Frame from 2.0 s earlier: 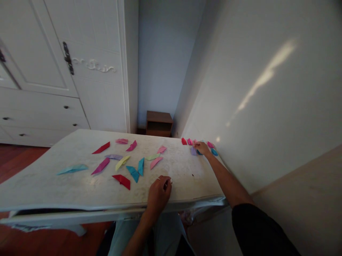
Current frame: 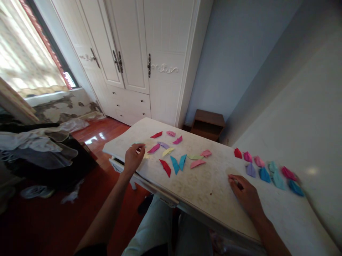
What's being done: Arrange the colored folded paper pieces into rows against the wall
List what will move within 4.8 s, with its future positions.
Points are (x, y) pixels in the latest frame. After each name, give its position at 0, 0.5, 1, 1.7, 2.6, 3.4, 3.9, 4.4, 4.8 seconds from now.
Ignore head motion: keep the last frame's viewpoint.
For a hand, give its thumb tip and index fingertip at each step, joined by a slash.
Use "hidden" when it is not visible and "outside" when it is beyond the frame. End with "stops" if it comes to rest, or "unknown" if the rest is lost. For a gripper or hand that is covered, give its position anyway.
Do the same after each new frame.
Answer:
small pink folded paper: (171, 134) (171, 134) (171, 134) (173, 133) (189, 144) (223, 174) (242, 161) (240, 163) (243, 166)
left hand: (144, 148)/(145, 146) (167, 153)/(168, 150) (169, 135)/(169, 131) (170, 133)/(172, 134) (183, 147)/(185, 145) (222, 165)/(212, 168) (236, 159)/(234, 155) (231, 157)/(237, 159) (242, 163)/(241, 157)
right hand: (231, 180)/(228, 178) (230, 179)/(228, 177) (230, 178)/(228, 176) (231, 178)/(228, 176) (232, 179)/(228, 176) (231, 180)/(226, 176) (228, 180)/(223, 176) stops

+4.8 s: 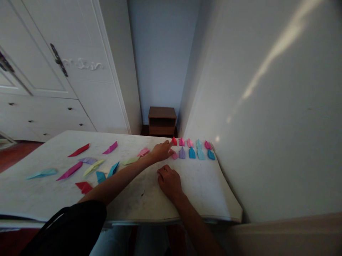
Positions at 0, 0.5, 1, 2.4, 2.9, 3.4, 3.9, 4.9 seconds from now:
small pink folded paper: (143, 152) (143, 152) (143, 152) (143, 152) (146, 154) (146, 165) (156, 182) (166, 163)
left hand: (174, 152)/(174, 146) (176, 158)/(174, 155) (173, 158)/(176, 153) (116, 187)/(120, 190) (112, 187)/(117, 189) (112, 188)/(117, 190) (113, 188)/(118, 188) (115, 186)/(120, 187)
right hand: (160, 175)/(157, 173) (161, 175)/(158, 174) (161, 175)/(158, 174) (151, 160)/(146, 150) (148, 157)/(149, 155) (146, 168)/(150, 166) (154, 190)/(162, 190) (166, 168)/(170, 168)

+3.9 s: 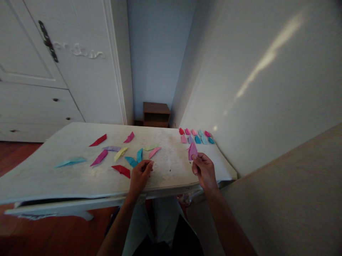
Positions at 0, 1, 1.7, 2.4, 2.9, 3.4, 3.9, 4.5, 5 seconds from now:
small pink folded paper: (192, 151) (185, 145) (175, 135) stops
yellow paper boat: (120, 153) (120, 153) (120, 153) (120, 153) (120, 153) (120, 153) (121, 154) (114, 152) (104, 144)
left hand: (153, 163)/(153, 165) (154, 162)/(153, 164) (153, 162)/(153, 165) (153, 162)/(153, 166) (153, 164)/(155, 168) (120, 162)/(122, 160) (114, 161)/(117, 158) (104, 157)/(108, 155) (92, 149)/(94, 148)
right hand: (194, 156)/(194, 158) (187, 147)/(187, 149) (180, 134)/(180, 135) (171, 145)/(169, 141) (166, 160)/(164, 161) stops

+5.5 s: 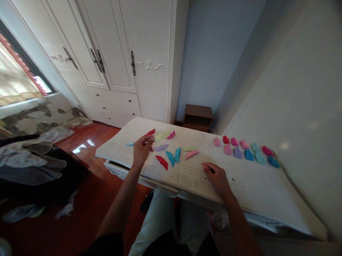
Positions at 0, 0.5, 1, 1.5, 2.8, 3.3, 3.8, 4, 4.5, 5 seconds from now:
yellow paper boat: (162, 136) (223, 159) (279, 177) (276, 173) (277, 168) (274, 169) stops
left hand: (154, 138)/(154, 137) (211, 157)/(206, 157) (266, 168)/(266, 168) (270, 168)/(268, 168) (272, 172)/(274, 173) (279, 172)/(288, 173) (221, 174)/(229, 174) (200, 168)/(206, 168) (196, 174)/(201, 175) (195, 172)/(200, 173)
right hand: (205, 166)/(202, 165) (203, 167)/(199, 167) (199, 169)/(197, 169) (199, 168)/(198, 168) (197, 172)/(197, 170) (197, 174)/(197, 172) unknown

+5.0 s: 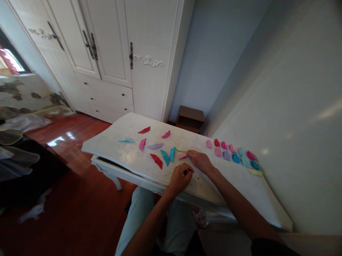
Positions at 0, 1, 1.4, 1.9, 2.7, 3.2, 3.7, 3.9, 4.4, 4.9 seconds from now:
light pink paper boat: (183, 156) (191, 151) (200, 155) (233, 165) (234, 167) (236, 162) (236, 163) (236, 163) (238, 164) (238, 164)
right hand: (192, 157)/(185, 154) (196, 156)/(192, 153) (209, 156)/(204, 153) (243, 165)/(239, 163) (234, 175)/(233, 169) (232, 170)/(233, 164) (233, 170)/(235, 165) (234, 170)/(238, 164) (249, 173)/(253, 170) (248, 174)/(252, 171)

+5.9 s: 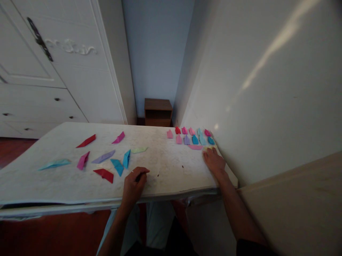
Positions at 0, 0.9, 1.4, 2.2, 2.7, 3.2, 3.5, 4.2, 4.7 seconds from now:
red paper boat: (104, 174) (104, 174) (104, 174) (104, 175) (165, 145) (184, 149) (183, 149) stops
left hand: (145, 174)/(148, 172) (143, 175)/(148, 173) (105, 177)/(102, 166) (97, 180)/(99, 186) (158, 150)/(160, 150) (177, 147)/(179, 149) (178, 146)/(177, 144) (182, 149)/(182, 146) (180, 153)/(180, 149)
right hand: (205, 152)/(207, 150) (199, 163)/(199, 162) (196, 166)/(197, 168) (197, 166)/(197, 168) (197, 165)/(196, 166) stops

